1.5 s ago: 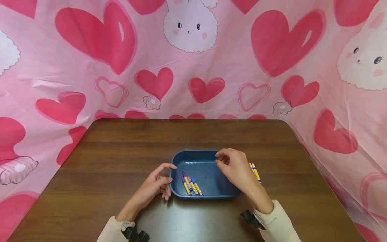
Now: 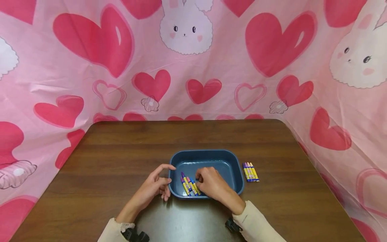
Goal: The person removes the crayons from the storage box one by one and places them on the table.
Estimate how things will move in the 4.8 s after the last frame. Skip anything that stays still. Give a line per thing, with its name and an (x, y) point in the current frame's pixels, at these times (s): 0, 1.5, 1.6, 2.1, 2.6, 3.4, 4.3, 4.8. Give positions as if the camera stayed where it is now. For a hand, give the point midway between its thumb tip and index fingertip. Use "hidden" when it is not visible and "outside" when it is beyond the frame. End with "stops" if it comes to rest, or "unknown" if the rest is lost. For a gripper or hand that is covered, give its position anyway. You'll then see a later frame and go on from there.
blue crayon with yellow wrapper: (196, 188) (197, 182) (197, 182) (197, 179) (199, 173) (210, 173) (251, 162) (258, 169)
right hand: (195, 183) (198, 186) (199, 185) (198, 182) (200, 177) (210, 176) (251, 163) (259, 168)

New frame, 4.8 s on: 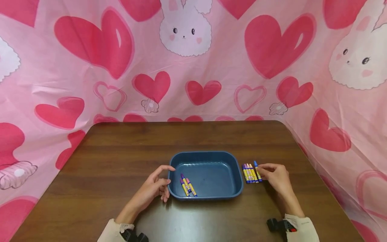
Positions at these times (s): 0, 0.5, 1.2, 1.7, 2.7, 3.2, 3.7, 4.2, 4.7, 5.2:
right hand: (259, 169) (258, 172) (259, 172) (260, 171) (237, 164) (214, 164) (198, 170) (191, 179) (190, 188) (195, 190)

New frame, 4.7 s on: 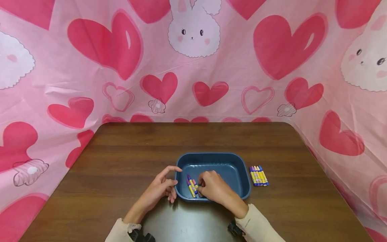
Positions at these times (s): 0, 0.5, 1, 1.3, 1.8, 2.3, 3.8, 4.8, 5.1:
pink crayon with yellow wrapper: (197, 187) (199, 187) (199, 185) (199, 185) (199, 184) (204, 178) (262, 171) (268, 175) (270, 175)
right hand: (197, 189) (201, 191) (201, 190) (201, 189) (201, 188) (204, 182) (264, 172) (270, 175) (271, 174)

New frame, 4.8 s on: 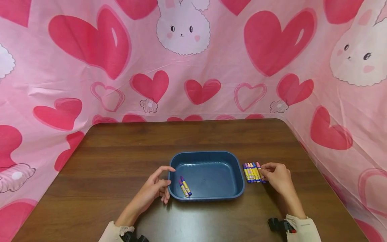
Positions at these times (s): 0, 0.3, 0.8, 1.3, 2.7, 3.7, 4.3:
right hand: (263, 172) (263, 170) (263, 171) (262, 170) (199, 172) (186, 193) (189, 190)

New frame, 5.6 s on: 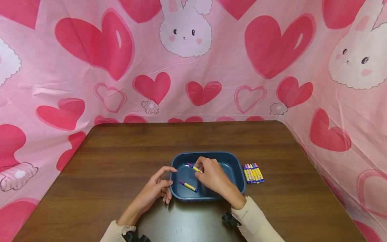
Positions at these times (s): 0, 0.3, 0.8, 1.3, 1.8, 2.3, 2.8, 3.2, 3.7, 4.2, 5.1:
purple crayon with yellow wrapper: (197, 169) (198, 168) (208, 165) (223, 166) (239, 162) (256, 161) (265, 167) (265, 167) (264, 167) (262, 171) (262, 172)
right hand: (195, 171) (196, 171) (207, 168) (222, 169) (240, 164) (257, 164) (265, 168) (267, 169) (266, 169) (265, 173) (266, 174)

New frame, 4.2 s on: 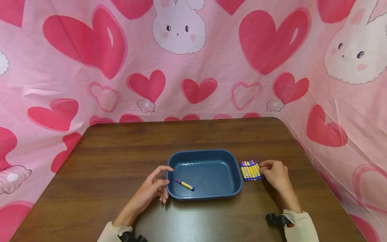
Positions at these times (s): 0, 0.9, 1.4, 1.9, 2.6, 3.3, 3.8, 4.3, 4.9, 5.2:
magenta crayon with yellow wrapper: (185, 185) (185, 185) (185, 185) (185, 185) (185, 185) (185, 185) (189, 185) (188, 183) (189, 179) (192, 179)
right hand: (262, 170) (263, 171) (263, 164) (234, 162) (190, 178) (189, 189) (191, 189) (190, 187) (190, 183) (193, 182)

